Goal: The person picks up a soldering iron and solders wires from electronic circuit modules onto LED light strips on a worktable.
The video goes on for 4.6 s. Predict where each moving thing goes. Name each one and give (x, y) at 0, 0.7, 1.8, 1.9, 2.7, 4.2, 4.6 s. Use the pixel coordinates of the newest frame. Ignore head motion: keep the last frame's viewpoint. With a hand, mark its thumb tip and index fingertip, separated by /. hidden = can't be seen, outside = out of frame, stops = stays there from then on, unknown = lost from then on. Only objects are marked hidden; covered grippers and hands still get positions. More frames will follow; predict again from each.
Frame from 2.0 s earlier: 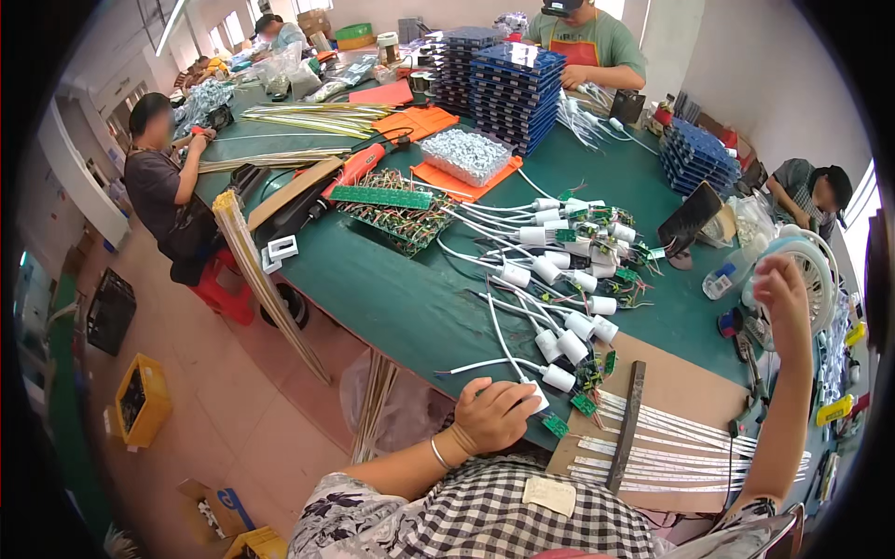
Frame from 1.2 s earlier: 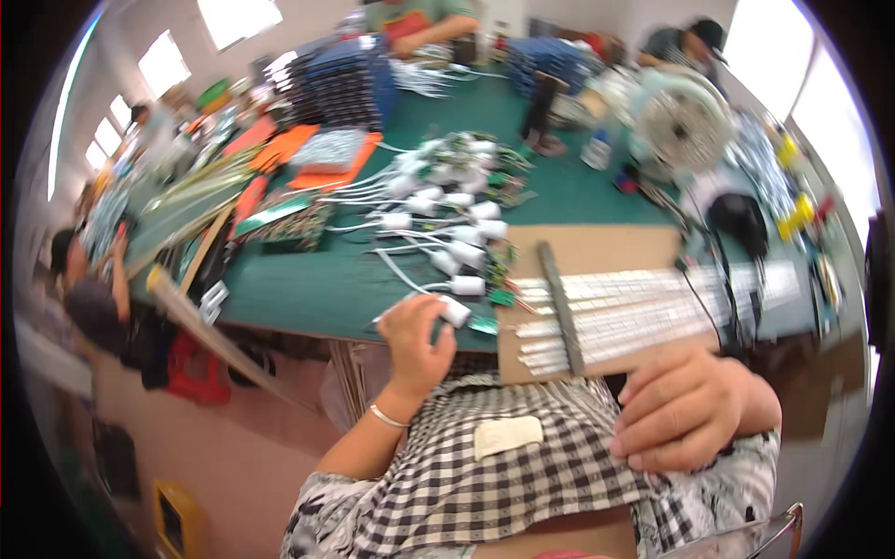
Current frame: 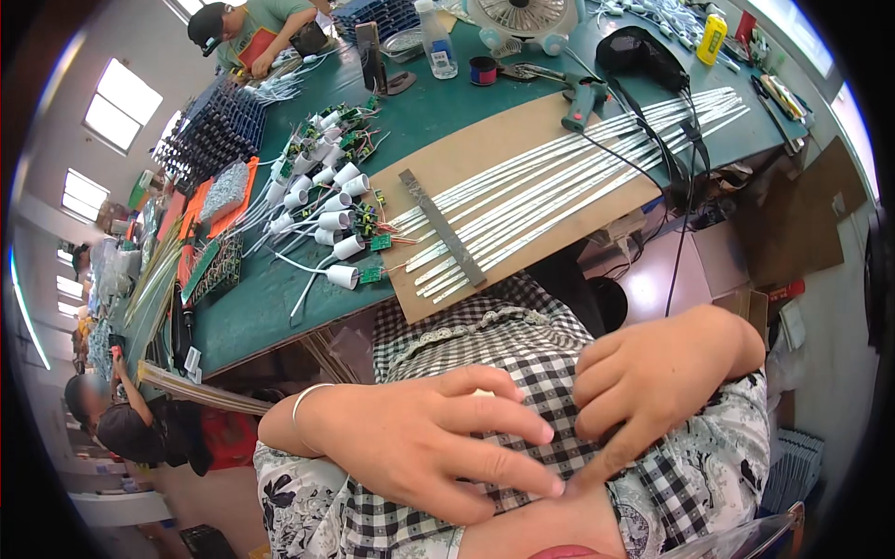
left hand: (485, 503)/(496, 510) (518, 435)/(529, 428) (308, 520)/(200, 489) (305, 516)/(197, 486) (293, 451)/(209, 393) (330, 385)/(274, 343) (332, 374)/(279, 338)
right hand: (628, 454)/(578, 474) (700, 493)/(663, 492) (685, 430)/(687, 437) (693, 428)/(690, 437) (680, 366)/(663, 374) (620, 470)/(552, 385) (622, 496)/(511, 408)

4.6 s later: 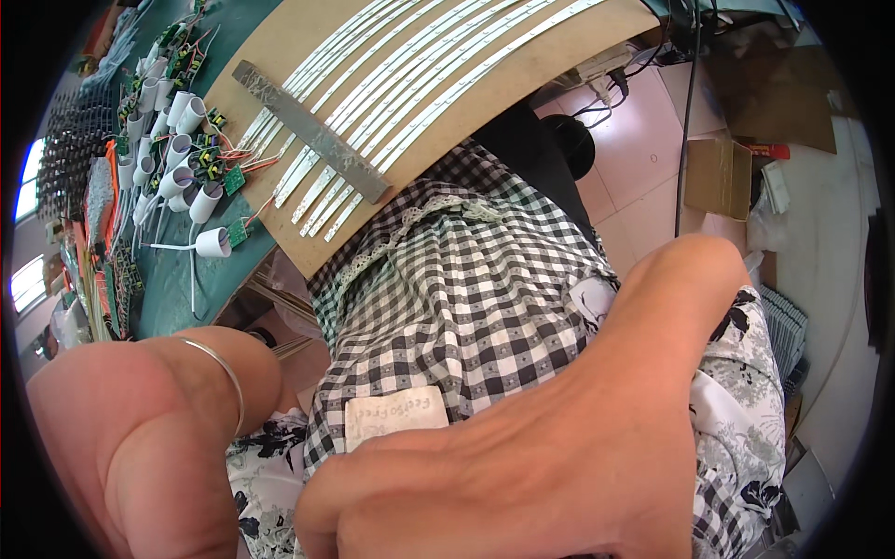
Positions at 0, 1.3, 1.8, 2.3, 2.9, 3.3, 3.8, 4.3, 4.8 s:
white end cap with cable and circuit board: (214, 243) (214, 243) (214, 243) (214, 243) (238, 239) (218, 213) (217, 233) stops
white end cap with cable and circuit board: hidden hidden hidden hidden hidden hidden hidden (152, 77) (195, 271)
right hand: outside (647, 490)/(507, 456) (586, 266)/(518, 217) outside outside outside outside outside (457, 54)/(487, 10)

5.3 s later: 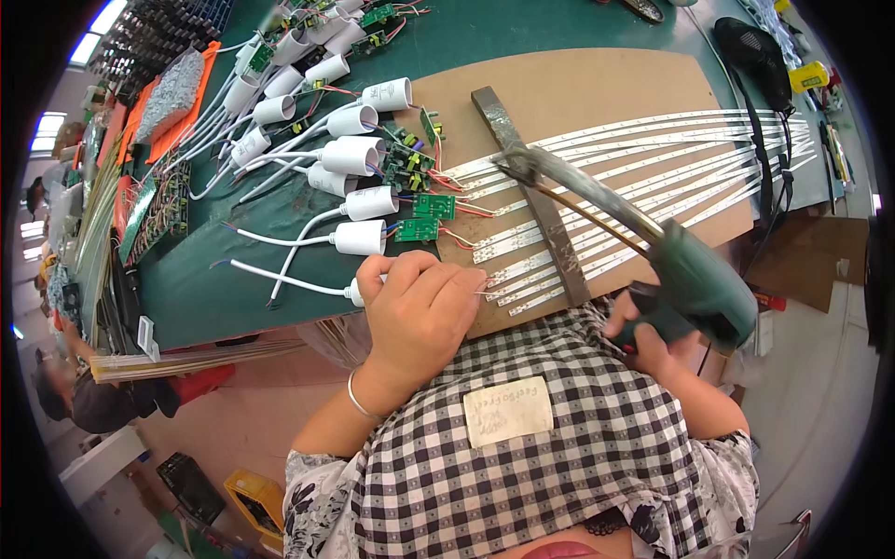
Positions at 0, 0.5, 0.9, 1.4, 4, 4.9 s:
green soldering gun: (692, 279) (684, 328) (665, 315) (652, 323) (635, 319) (655, 315)
left hand: (470, 285)/(475, 278) (458, 272)/(455, 269) stops
right hand: (635, 329)/(627, 295) (641, 350)/(643, 310) (627, 343)/(623, 301) (624, 359)/(624, 309) (614, 362)/(614, 318) (624, 352)/(618, 307)

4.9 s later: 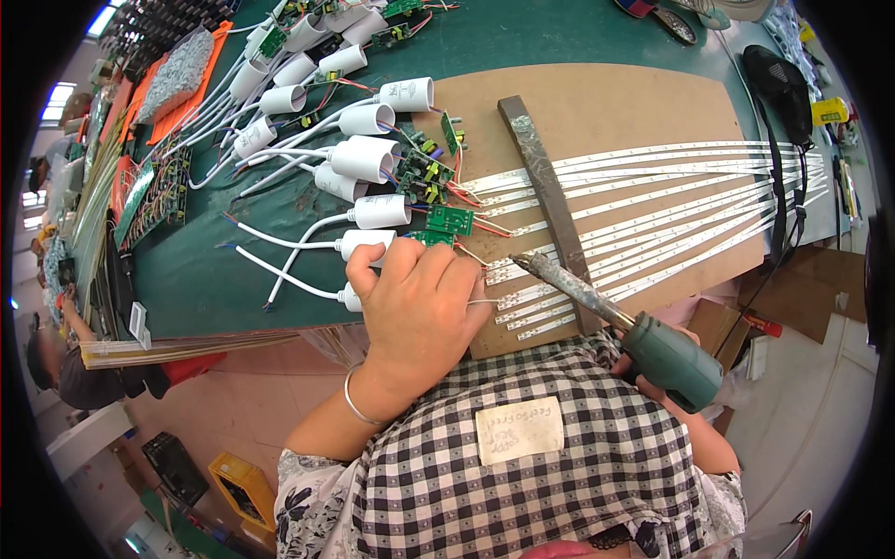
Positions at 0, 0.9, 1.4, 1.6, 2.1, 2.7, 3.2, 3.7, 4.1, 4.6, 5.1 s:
green soldering gun: (668, 359) (665, 356) (666, 356) (666, 355) (670, 354) (663, 359) (654, 359) (663, 362) (649, 361) (669, 357) (666, 356)

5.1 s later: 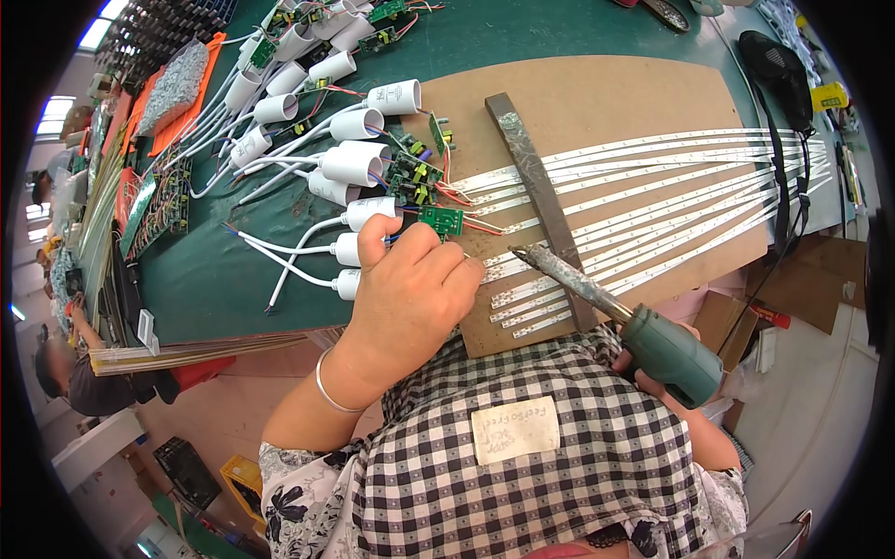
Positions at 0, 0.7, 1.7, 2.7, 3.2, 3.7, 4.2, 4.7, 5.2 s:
green soldering gun: (667, 352) (668, 350) (673, 342) (686, 310) (695, 304) (701, 299) (639, 268) (556, 267) (553, 253)
white end cap with cable and circuit board: (277, 109) (277, 109) (277, 109) (288, 107) (282, 168) (344, 265) (379, 264) (381, 271) (394, 271)
right hand: (625, 367)/(630, 326) (624, 359)/(626, 331) (627, 361)/(631, 319) (653, 336)/(644, 293) (665, 328)/(650, 283) (668, 329)/(642, 295) (568, 330)/(564, 297) (507, 343)/(505, 301) (509, 318)/(512, 295)

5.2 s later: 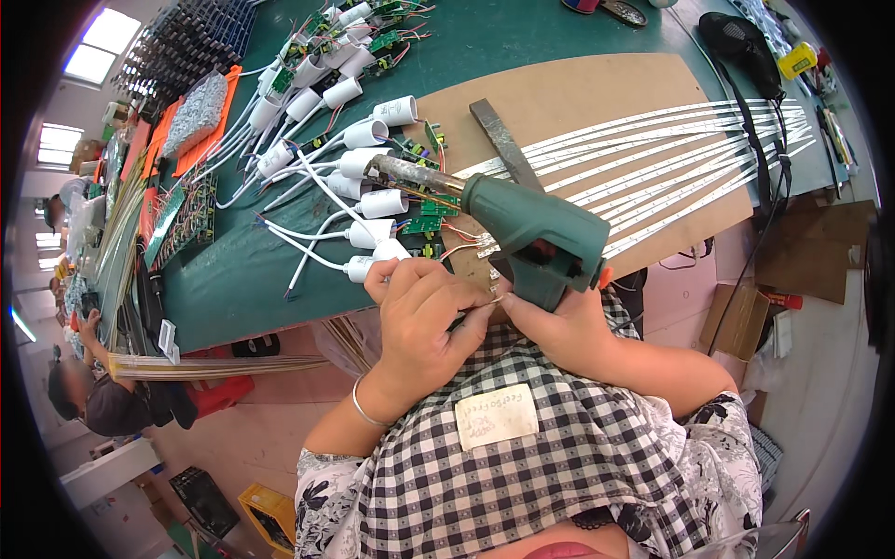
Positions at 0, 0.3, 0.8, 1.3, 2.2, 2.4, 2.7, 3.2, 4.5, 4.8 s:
green soldering gun: (534, 235) (553, 229) (619, 228) (663, 335) (659, 340) (658, 340) (655, 340) (643, 340) (622, 220) (578, 211)
white end cap with cable and circuit board: (392, 254) (380, 260) (367, 236) (364, 232) (369, 237) stops
left hand: (481, 306)/(478, 304) (459, 304)/(462, 301) (456, 278)/(454, 278) (456, 274)/(453, 276) (456, 277)/(460, 275) stops
right hand: (500, 298)/(501, 277) (511, 298)/(507, 279) (555, 300)/(546, 272) (627, 351)/(624, 318) (624, 368)/(630, 310) (624, 368)/(633, 308) (621, 371)/(629, 310) (609, 368)/(619, 315) (593, 265)/(564, 218) (560, 248)/(531, 197)

